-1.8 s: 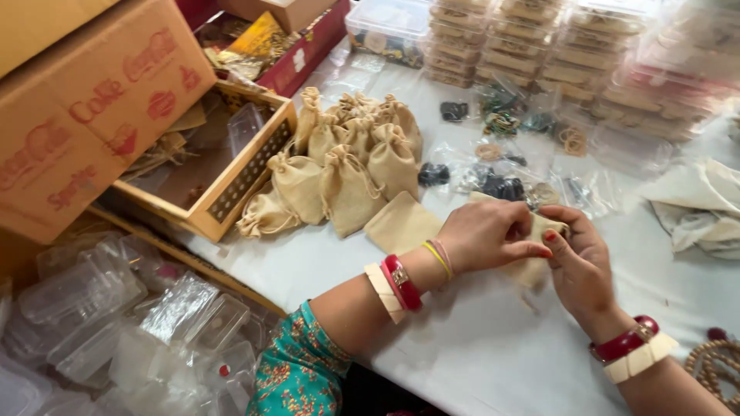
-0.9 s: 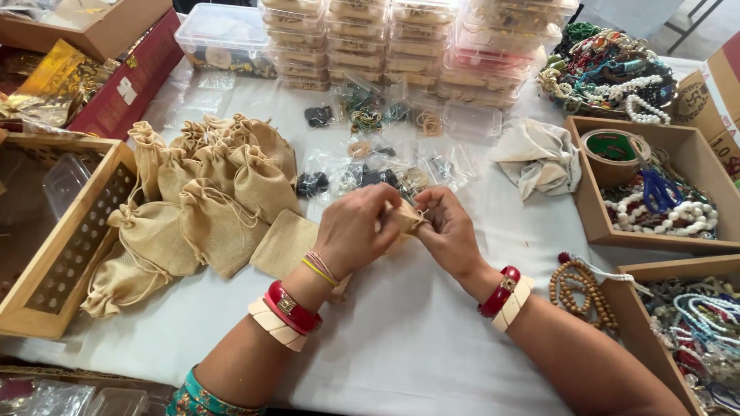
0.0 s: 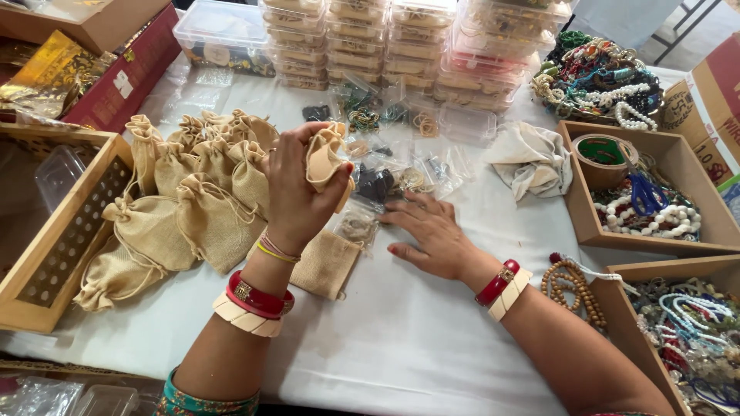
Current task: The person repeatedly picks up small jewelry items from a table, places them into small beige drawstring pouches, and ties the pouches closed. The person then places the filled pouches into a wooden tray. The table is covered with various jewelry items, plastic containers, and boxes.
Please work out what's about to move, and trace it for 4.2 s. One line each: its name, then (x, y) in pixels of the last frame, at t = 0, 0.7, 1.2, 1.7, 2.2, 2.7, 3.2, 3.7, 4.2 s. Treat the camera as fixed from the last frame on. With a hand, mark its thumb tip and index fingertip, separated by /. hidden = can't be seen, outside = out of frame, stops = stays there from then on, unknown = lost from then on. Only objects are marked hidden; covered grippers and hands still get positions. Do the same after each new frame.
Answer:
beige drawstring pouch: (327, 165) (366, 190) (390, 211) (390, 220) (385, 231) (388, 208) (393, 258) (388, 248) (392, 226)
small clear packet of greenish jewelry: hidden (403, 251) (417, 223) (404, 219) hidden hidden hidden hidden hidden
left hand: (348, 165)/(323, 127) (372, 211)/(367, 153) (392, 235)/(395, 170) (395, 237)/(396, 179) (391, 222)/(379, 215) (388, 201)/(380, 202) (394, 199)/(397, 199) (395, 197)/(394, 201) (381, 182)/(380, 185)
right hand: (391, 250)/(384, 218) (401, 251)/(401, 238) (417, 235)/(420, 221) (404, 221)/(412, 208) (403, 221)/(400, 213) (387, 245)/(388, 211) (425, 226)/(413, 215) (429, 234)/(419, 232) (427, 219)/(420, 203)

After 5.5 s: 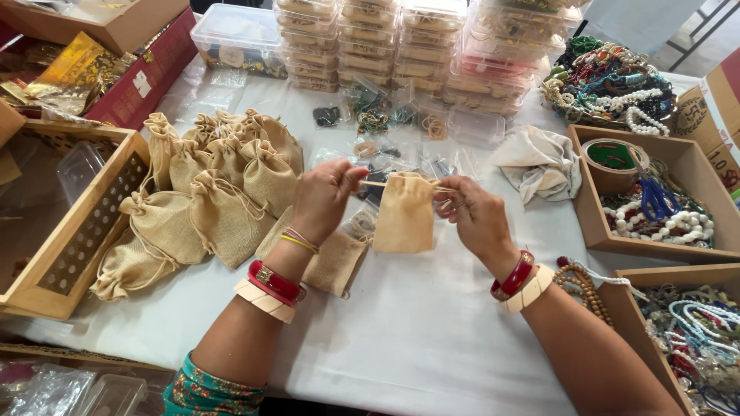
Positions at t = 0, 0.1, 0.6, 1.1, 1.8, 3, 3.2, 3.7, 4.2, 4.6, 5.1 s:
beige drawstring pouch: (406, 215) (403, 212) (388, 222) (291, 160) (279, 183) stops
beige drawstring pouch: (324, 257) (324, 257) (324, 257) (324, 257) (324, 257) (355, 243) (354, 241) (367, 248) (375, 248) (389, 239) (389, 229)
small clear packet of pale rings: (362, 224) (362, 224) (362, 224) (362, 224) (362, 224) (407, 232) (403, 232) (408, 238) (407, 244) (408, 225) hidden
left hand: (367, 170)/(356, 186) (351, 164)/(340, 184) (404, 212)/(389, 173) (280, 128)/(263, 114) (271, 170)/(257, 162) (371, 264)/(357, 249) (373, 251)/(353, 252) (372, 238)/(366, 233) (381, 238)/(375, 233) (390, 218)/(384, 217) (386, 201)/(384, 210)
right hand: (453, 193)/(442, 176) (457, 190)/(444, 183) (426, 220)/(415, 215) (422, 218)/(416, 204) (423, 224)/(416, 209) (414, 236)/(406, 215) (415, 232)/(415, 215) (415, 241)/(412, 228) (417, 246)/(416, 244) (409, 241)/(412, 238) (403, 267)/(409, 240)

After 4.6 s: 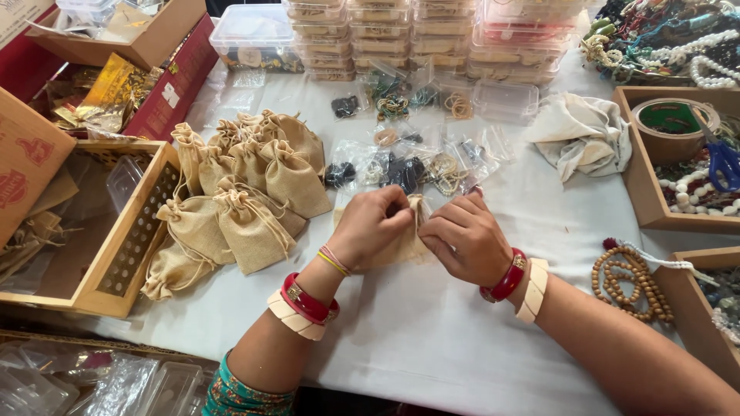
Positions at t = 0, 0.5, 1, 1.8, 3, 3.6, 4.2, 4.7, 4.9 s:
beige drawstring pouch: (399, 237) (396, 228) (431, 208) (402, 209) (407, 209) (309, 200) stops
left hand: (408, 211)/(402, 211) (402, 194)/(401, 203) (428, 220)/(420, 195) (385, 176)/(400, 166) (416, 220)/(416, 190) (269, 159)/(259, 123) (114, 188)/(87, 189) (124, 234)/(51, 208) (116, 245)/(52, 223)
right hand: (425, 235)/(428, 232) (419, 264)/(422, 237) (441, 212)/(444, 206) (441, 208)/(437, 181) (453, 210)/(442, 201) (446, 216)/(434, 192) (442, 213)/(439, 201) (451, 221)/(446, 208) (452, 222)/(447, 207)

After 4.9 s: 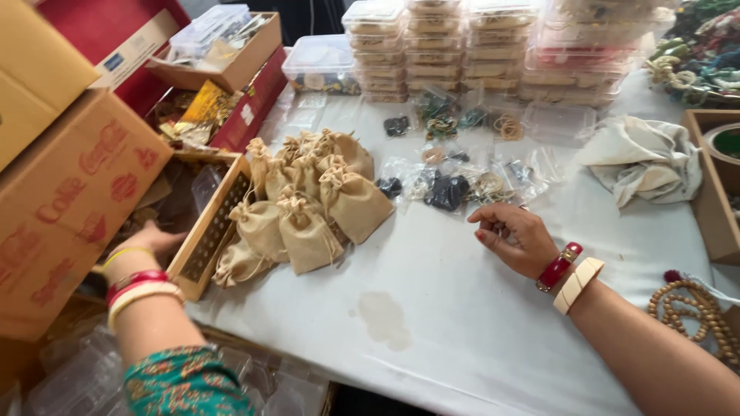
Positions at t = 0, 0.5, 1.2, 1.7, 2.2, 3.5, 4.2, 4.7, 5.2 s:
beige drawstring pouch: hidden hidden hidden (180, 200) (189, 190) (357, 212) (379, 210) (391, 219) (388, 220)
small clear packet of cream jewelry: (491, 188) (491, 188) (491, 188) (491, 188) (491, 188) (491, 188) (487, 197) (472, 205) (425, 234)
left hand: (187, 239)/(142, 218) (192, 236)/(163, 218) (187, 244)/(158, 225) (173, 229)/(178, 221) (189, 214)/(186, 216) (405, 220)/(397, 212) (410, 224)/(402, 220) (419, 223)/(417, 222) (415, 212)/(410, 213)
right hand: (478, 234)/(474, 219) (466, 239)/(461, 224) (480, 234)/(473, 221) (473, 237)/(467, 223) (471, 237)/(466, 222) (498, 205)/(505, 172) (526, 186)/(533, 187) (506, 197)/(503, 190) (461, 237)/(457, 228)

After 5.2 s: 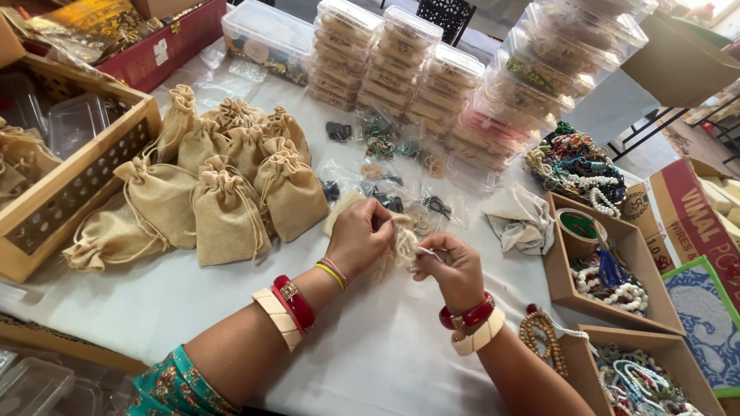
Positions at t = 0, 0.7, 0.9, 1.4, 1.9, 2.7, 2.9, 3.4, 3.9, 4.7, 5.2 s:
beige drawstring pouch: (361, 224) (360, 237) (357, 236) (373, 290) (370, 286) (406, 243) (414, 233) (424, 264) (373, 227) (318, 210) (303, 215)
left hand: (391, 223)/(384, 223) (400, 225)/(397, 227) (402, 233)/(399, 233) (400, 234)/(396, 230) (405, 243)/(403, 253) (389, 187)/(384, 193) (384, 191)/(379, 192) (411, 227)/(412, 204) (388, 211)/(383, 187) (318, 141)/(311, 136) outside
right hand: (423, 255)/(422, 246) (395, 271)/(410, 235) (398, 270)/(403, 256) (410, 273)/(405, 278) (421, 283)/(406, 265) (457, 232)/(443, 236) (470, 235)/(449, 244) (499, 228)/(474, 236) (442, 229)/(445, 216) (432, 237)/(439, 224) (425, 241)/(432, 225)

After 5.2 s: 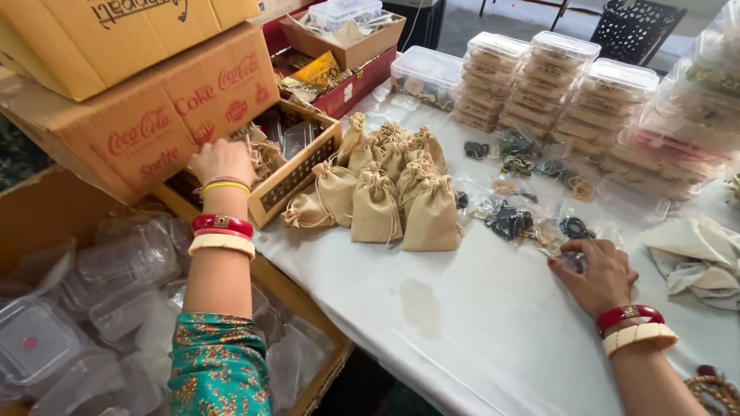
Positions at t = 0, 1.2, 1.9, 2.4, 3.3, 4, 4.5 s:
beige drawstring pouch: hidden (509, 249) (503, 252) (499, 242) (504, 253) (512, 268) (519, 261)
small clear packet of metallic jewelry: (571, 261) (589, 258) (579, 251) (532, 257) hidden hidden hidden
left hand: (243, 165)/(238, 157) (513, 289)/(507, 276) (523, 273)/(524, 271) (514, 247)/(517, 247) (540, 264)/(539, 258) (538, 239)/(542, 227) (534, 232)/(539, 225)
right hand: (553, 265)/(566, 250) (567, 260)/(582, 248) (589, 249)/(585, 240) (535, 266)/(535, 257) (541, 267)/(545, 254) (536, 267)/(549, 238) (530, 263)/(545, 241)

